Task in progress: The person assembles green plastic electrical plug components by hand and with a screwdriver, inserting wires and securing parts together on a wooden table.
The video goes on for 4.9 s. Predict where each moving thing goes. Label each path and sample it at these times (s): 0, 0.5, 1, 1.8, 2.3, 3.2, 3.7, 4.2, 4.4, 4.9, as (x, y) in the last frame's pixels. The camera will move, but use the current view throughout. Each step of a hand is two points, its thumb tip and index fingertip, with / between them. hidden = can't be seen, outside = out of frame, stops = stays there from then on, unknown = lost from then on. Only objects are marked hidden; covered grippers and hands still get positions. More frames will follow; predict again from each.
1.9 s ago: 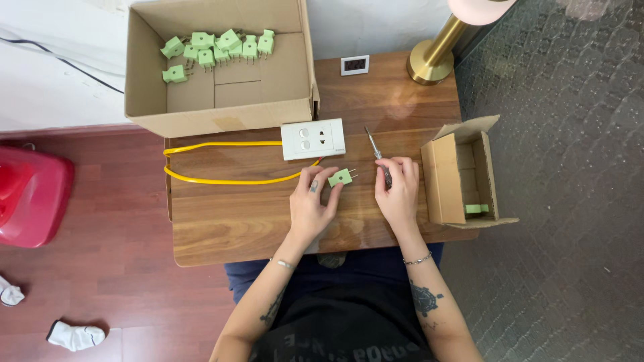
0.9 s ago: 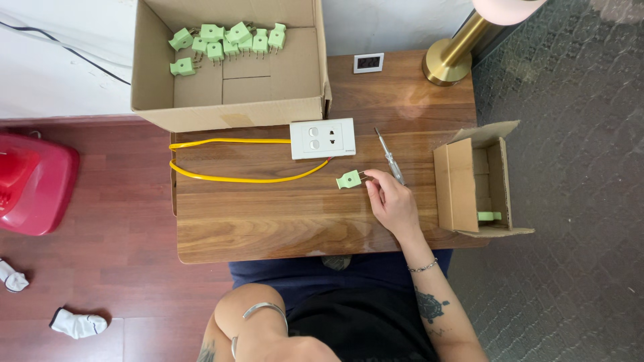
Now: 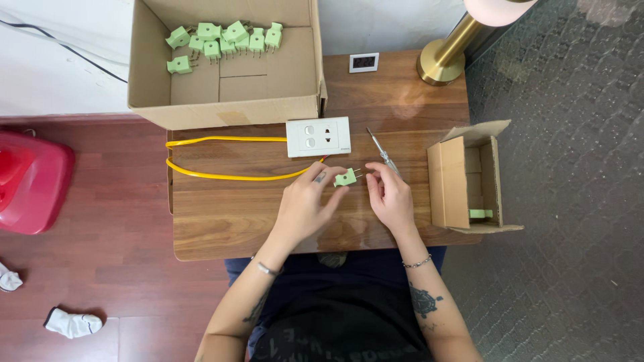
green plug cover half: (346, 177) (345, 177) (346, 189) (342, 189) (343, 188) (356, 169) (354, 171) (354, 171) (358, 165) (362, 162)
brass plug prong: (357, 170) (356, 169) (359, 183) hidden hidden (354, 185) stops
brass plug prong: (359, 176) (358, 175) (360, 189) (357, 192) stops
left hand: (346, 193)/(346, 173) (345, 190)/(341, 172) (345, 201)/(345, 184) stops
right hand: (370, 176)/(367, 167) (370, 175)/(367, 168) (369, 175)/(365, 169) (346, 197)/(349, 180) (347, 197)/(348, 182) (365, 175)/(363, 164) (363, 175)/(355, 168) (363, 175)/(356, 171) (367, 172)/(361, 166) (368, 173)/(362, 169)

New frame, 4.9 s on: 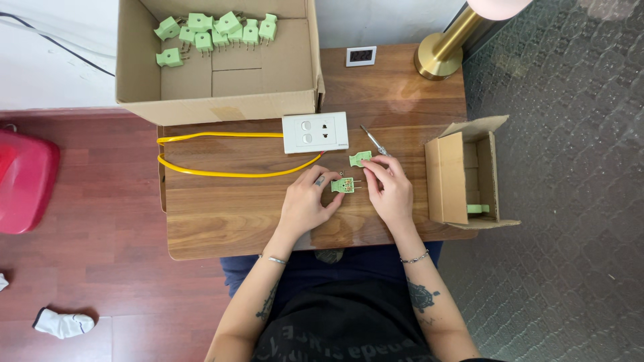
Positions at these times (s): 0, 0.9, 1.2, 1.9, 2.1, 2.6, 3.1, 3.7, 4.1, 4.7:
brass plug prong: (354, 182) (353, 180) (353, 180) (358, 170) stops
brass plug prong: (354, 188) (353, 187) (353, 187) (354, 187) (354, 188) (352, 188) (352, 187) (358, 175) stops
right hand: (367, 169)/(361, 165) (360, 179)/(359, 180) (361, 178)/(360, 179) (367, 172)/(367, 173) (367, 173)/(365, 174) (356, 189)/(358, 188) (358, 188)/(358, 189) (364, 178)/(362, 179) (364, 177)/(362, 176) (349, 191)/(351, 179)

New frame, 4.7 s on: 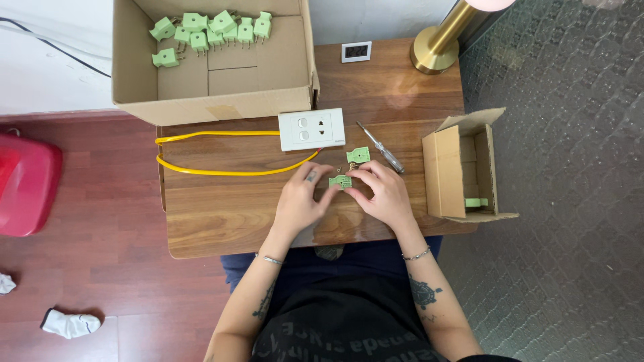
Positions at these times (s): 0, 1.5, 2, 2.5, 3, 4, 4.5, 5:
brass plug prong: (352, 170) (352, 170) (352, 170) (352, 170) (352, 170) (350, 182) stops
left hand: (332, 185)/(331, 171) (321, 183)/(326, 187) stops
right hand: (346, 187)/(348, 175) (344, 188)/(347, 174) (344, 188)/(347, 175) (344, 188)/(347, 173) (355, 178)/(354, 169) (355, 180)/(356, 182) (356, 180)/(350, 184) (353, 186)/(349, 182)

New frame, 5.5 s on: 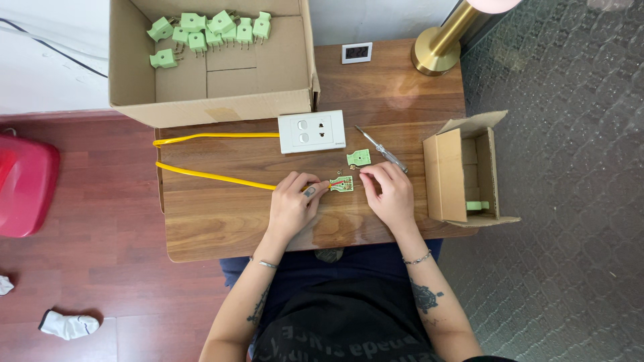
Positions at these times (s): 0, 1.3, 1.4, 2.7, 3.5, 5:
brass plug prong: (354, 167) (352, 179) stops
right hand: (361, 175)/(360, 175) (360, 177)/(360, 180) (360, 177)/(359, 180) (350, 186)/(351, 180) (352, 182)/(352, 177) (369, 165)/(374, 153)

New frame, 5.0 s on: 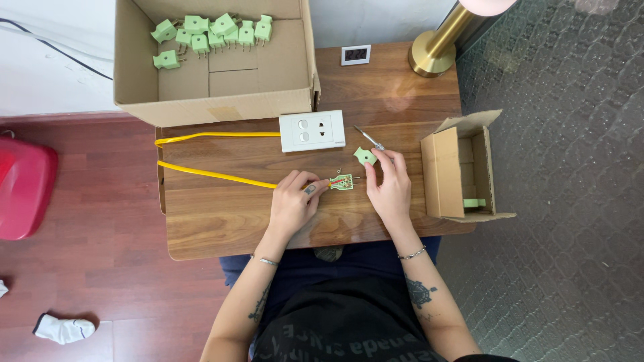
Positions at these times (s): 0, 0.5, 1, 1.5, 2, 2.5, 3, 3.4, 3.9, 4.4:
green plug cover half: (365, 156) (365, 158) (346, 177) (342, 181) stops
left hand: (323, 184)/(327, 185) (324, 183)/(327, 184) (323, 184)/(326, 184) (324, 184)/(327, 184) (325, 183)/(327, 183) (339, 189)/(339, 180) (336, 187)/(336, 190) (333, 188)/(338, 191) (336, 185)/(340, 188) (322, 172)/(331, 178)
right hand: (369, 163)/(373, 151) (366, 167)/(372, 153) (349, 185)/(348, 168) (346, 188)/(344, 173) (345, 188)/(342, 174) (345, 191)/(344, 182) (350, 185)/(351, 185) (347, 188)/(349, 185) (344, 188)/(345, 175) (344, 188)/(345, 175)

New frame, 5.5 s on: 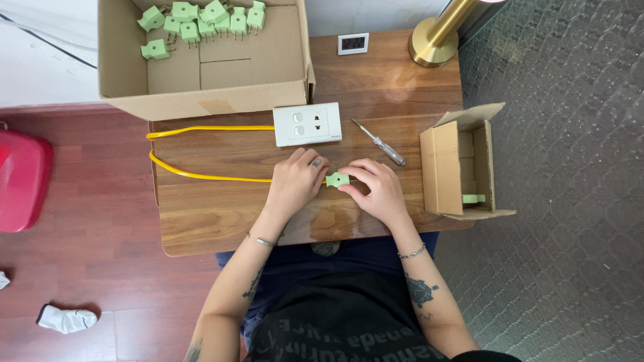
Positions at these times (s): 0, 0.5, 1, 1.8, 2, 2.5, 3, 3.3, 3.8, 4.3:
green plug base half: (338, 181) (344, 181) (344, 181) (340, 181) (339, 181) (339, 180) (322, 152) (323, 153) (326, 155) (330, 163)
green plug cover half: (338, 179) (344, 180) (344, 179) (340, 179) (339, 180) (338, 178) (322, 153) (323, 154) (326, 156) (330, 164)
brass plug prong: hidden hidden hidden hidden hidden (351, 169) (323, 140) (324, 140) (330, 143) hidden
brass plug prong: hidden hidden hidden hidden hidden (353, 173) (330, 142) (331, 141) (335, 145) hidden
small metal nut: (328, 167) (339, 177) (339, 179) hidden hidden hidden hidden hidden hidden hidden
left hand: (324, 168)/(323, 168) (335, 182)/(334, 180) (333, 186)/(333, 183) (327, 187)/(335, 184) (327, 188)/(336, 183) (331, 187)/(334, 178) (320, 165)/(320, 157) (321, 165)/(321, 157) (323, 167)/(324, 158) (331, 176)/(332, 168)
right hand: (339, 186)/(341, 172) (339, 186)/(340, 171) (339, 186)/(341, 172) (340, 187)/(340, 172) (340, 187)/(339, 172) (352, 176)/(349, 162) (342, 167)/(343, 167) (335, 165)/(338, 166) (340, 159)/(341, 162) (337, 163)/(337, 166)

